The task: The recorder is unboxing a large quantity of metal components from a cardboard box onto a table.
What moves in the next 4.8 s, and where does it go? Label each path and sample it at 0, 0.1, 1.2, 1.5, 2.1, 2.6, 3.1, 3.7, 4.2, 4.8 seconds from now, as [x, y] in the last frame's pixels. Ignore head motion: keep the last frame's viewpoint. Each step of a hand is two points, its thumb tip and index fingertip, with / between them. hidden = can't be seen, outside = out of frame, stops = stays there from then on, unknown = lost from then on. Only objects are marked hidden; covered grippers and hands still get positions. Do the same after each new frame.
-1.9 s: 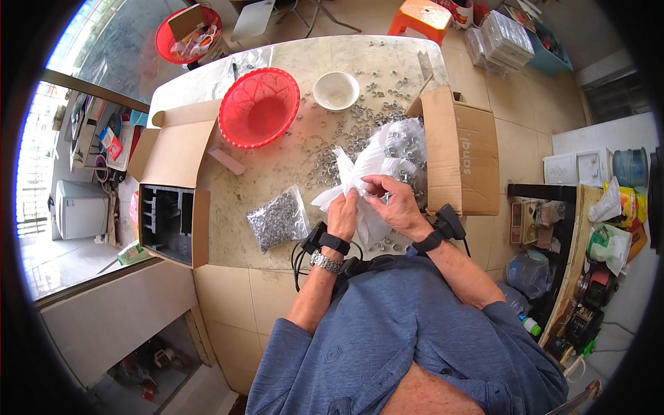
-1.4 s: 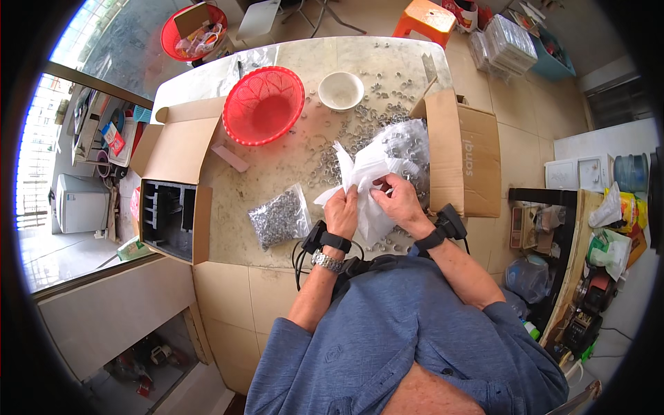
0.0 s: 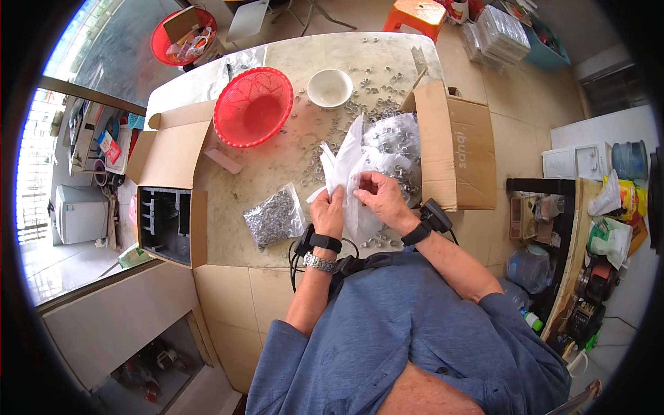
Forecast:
bunch of white foam sheets: [344, 171] [341, 171] [329, 181] [304, 187] [299, 186] [310, 178] [322, 185] [334, 191] [325, 193] [318, 193]
white foam sheet: [390, 165] [390, 165] [390, 165] [390, 165] [390, 165] [390, 165] [390, 165] [386, 169] [373, 170] [357, 172]
left hand: [339, 189]/[342, 189] [334, 188]/[340, 190] [319, 191]/[323, 188] [288, 200]/[292, 196] [281, 196]/[285, 193] [294, 188]/[299, 187] [306, 193]/[310, 193] [317, 197]/[320, 197] [313, 200]/[315, 199] [309, 200]/[313, 200]
right hand: [355, 192]/[353, 179] [353, 188]/[350, 177] [358, 194]/[352, 182] [357, 196]/[351, 189] [378, 207]/[379, 187] [392, 202]/[393, 178] [379, 197]/[372, 185] [378, 197]/[397, 169] unknown

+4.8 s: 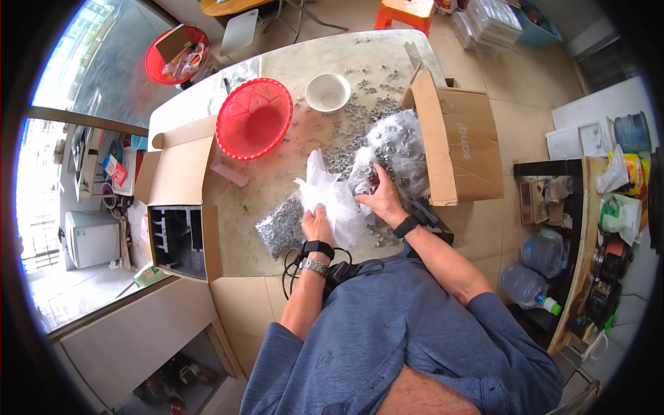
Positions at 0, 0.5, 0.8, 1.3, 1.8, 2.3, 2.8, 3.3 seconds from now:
bunch of white foam sheets: [327, 197] [324, 195] [325, 196] [323, 194] [319, 194] [320, 192] [323, 189] [330, 183]
white foam sheet: [363, 173] [355, 172] [357, 173] [360, 174] [359, 184] [360, 191] [358, 200] [355, 199]
right hand: [359, 198]/[375, 163] [344, 201]/[354, 169] [362, 198]/[370, 171] [360, 190]/[366, 164] [365, 187]/[366, 178] [370, 187]/[368, 179] [372, 178]/[366, 171] [374, 171]/[368, 163]

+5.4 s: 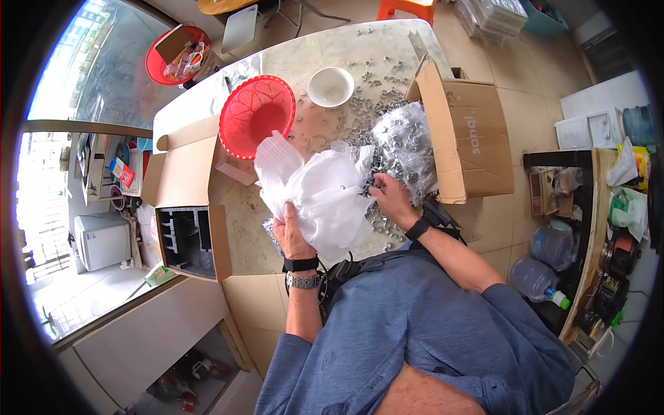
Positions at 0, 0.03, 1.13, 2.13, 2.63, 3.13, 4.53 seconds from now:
bunch of white foam sheets: [308, 192] [307, 193] [282, 202] [272, 206] [263, 209] [249, 215] [275, 200]
white foam sheet: [358, 162] [358, 162] [347, 172] [349, 174] [350, 175] [348, 175] [363, 166]
left hand: [291, 204]/[290, 195] [287, 205]/[286, 197] [260, 218]/[260, 211] [250, 223]/[252, 215] [243, 229]/[244, 221] [230, 236]/[234, 226] [264, 215]/[263, 207]
right hand: [370, 191]/[373, 181] [370, 188]/[373, 178] [359, 178]/[363, 166] [362, 180]/[364, 173] [362, 177]/[363, 172] [357, 179]/[356, 177] [379, 167]/[378, 158]

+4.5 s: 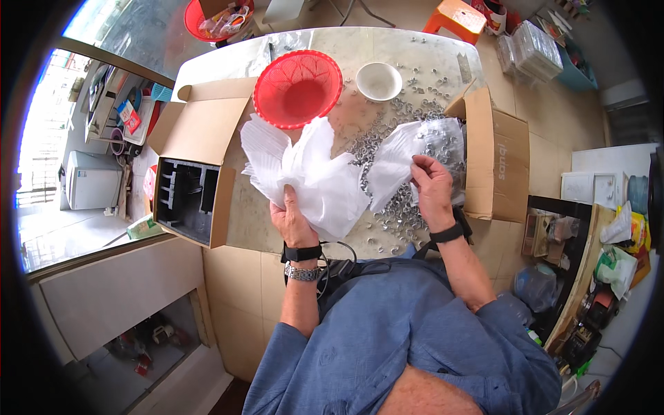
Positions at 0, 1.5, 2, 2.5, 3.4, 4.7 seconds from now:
bunch of white foam sheets: [302, 174] [352, 168] [359, 164] [364, 164] [358, 164] [353, 164]
large white foam sheet: [441, 145] [441, 145] [441, 145] [438, 145] [430, 149] [429, 158]
left hand: [287, 186]/[285, 179] [349, 183]/[339, 170] [353, 179]/[344, 165] [358, 179]/[348, 165] [352, 178]/[343, 165] [349, 177]/[336, 163]
right hand: [412, 167]/[412, 159] [425, 184]/[443, 170] [433, 183]/[457, 167] [433, 185]/[446, 166] [421, 177]/[434, 165] [401, 186]/[406, 185]

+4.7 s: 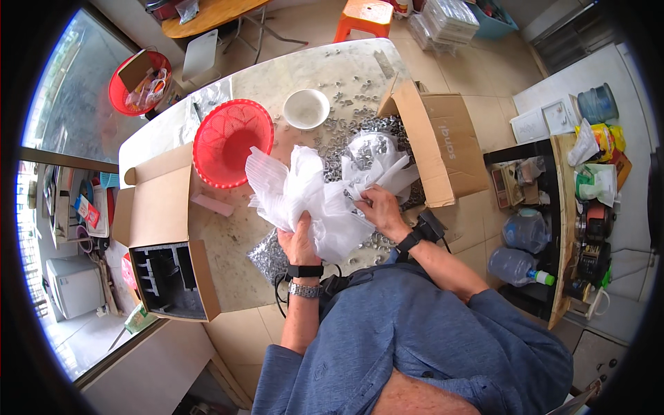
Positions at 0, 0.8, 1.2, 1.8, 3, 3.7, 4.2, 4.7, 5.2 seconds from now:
bunch of white foam sheets: [307, 199] [305, 194] [306, 194] [299, 194] [294, 205] [284, 199] [288, 199] stops
large white foam sheet: [376, 168] [369, 167] [372, 165] [380, 161] [323, 187] [307, 189] [312, 188] [315, 191] [310, 189]
white foam sheet: hidden hidden hidden hidden [382, 153] [371, 153] [369, 156] [372, 166] [376, 170]
left hand: [308, 213]/[292, 204] [311, 213]/[294, 203] [313, 212]/[296, 203] [311, 212]/[294, 205] [291, 216]/[286, 207] [274, 223]/[268, 214] [278, 224]/[270, 214] [283, 222]/[273, 212] [278, 219]/[269, 212]
right hand: [360, 201]/[364, 198] [382, 177]/[382, 177] [383, 180]/[384, 180] [398, 168]/[401, 167] [373, 194]/[373, 185] [382, 170]/[389, 166] [368, 171]/[374, 178] [375, 176]/[378, 183] [383, 169]/[384, 175]

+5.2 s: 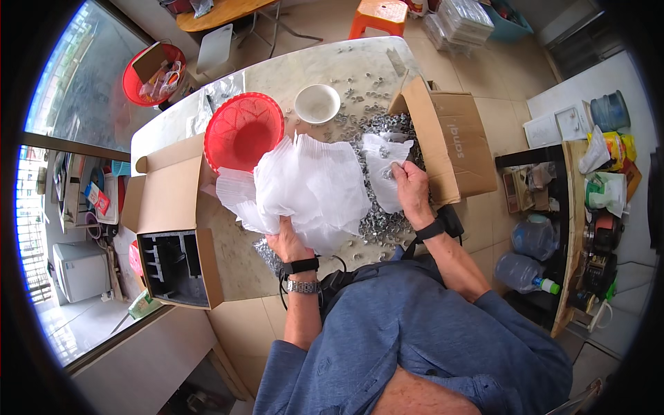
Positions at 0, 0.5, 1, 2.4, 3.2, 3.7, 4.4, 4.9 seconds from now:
bunch of white foam sheets: [298, 192] [296, 192] [295, 193] [293, 197] [295, 195] [306, 195] [326, 189] [286, 193]
white foam sheet: [385, 166] [378, 171] [378, 182] [377, 172] [380, 183] [371, 172] [364, 176] hidden
left hand: [285, 210]/[277, 203] [284, 211]/[273, 203] [283, 212]/[270, 205] [291, 211]/[275, 208] [292, 209]/[275, 205] [316, 210]/[295, 203] [316, 217]/[314, 205] [270, 221]/[269, 210]
right hand: [392, 165]/[393, 172] [380, 165]/[387, 175] [386, 170]/[392, 174] [392, 172]/[392, 163] [400, 182]/[400, 176] [373, 205]/[369, 198] [345, 249]/[333, 239] [381, 183]/[382, 175]

